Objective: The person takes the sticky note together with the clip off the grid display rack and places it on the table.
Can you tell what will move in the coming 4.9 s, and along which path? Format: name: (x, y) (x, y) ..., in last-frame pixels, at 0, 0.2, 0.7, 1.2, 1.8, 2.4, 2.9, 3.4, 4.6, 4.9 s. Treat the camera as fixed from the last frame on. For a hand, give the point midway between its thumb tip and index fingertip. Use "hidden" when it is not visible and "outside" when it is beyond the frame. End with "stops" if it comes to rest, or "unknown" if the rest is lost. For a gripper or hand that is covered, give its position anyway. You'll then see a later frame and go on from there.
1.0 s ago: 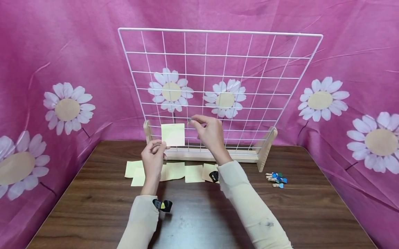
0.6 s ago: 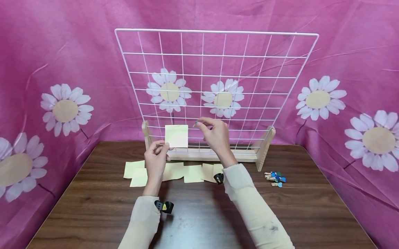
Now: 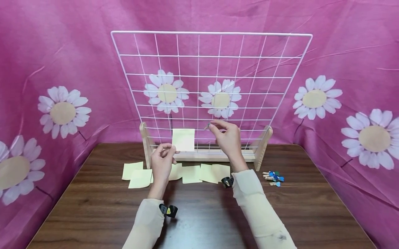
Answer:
yellow sticky note: (183, 140) (186, 140) (191, 143) (197, 146) (202, 148) (207, 150) (214, 153) (220, 156) (231, 164) (233, 167)
small wooden clip: (208, 127) (213, 128) (223, 132) (233, 137) (242, 142) (250, 145) (259, 148) (269, 152) (280, 169) (279, 172)
left hand: (177, 147) (179, 148) (185, 151) (190, 153) (195, 154) (200, 156) (207, 159) (215, 164) (226, 172) (229, 174)
right hand: (214, 123) (218, 126) (230, 130) (239, 134) (250, 138) (260, 143) (270, 146) (280, 152) (291, 169) (290, 172)

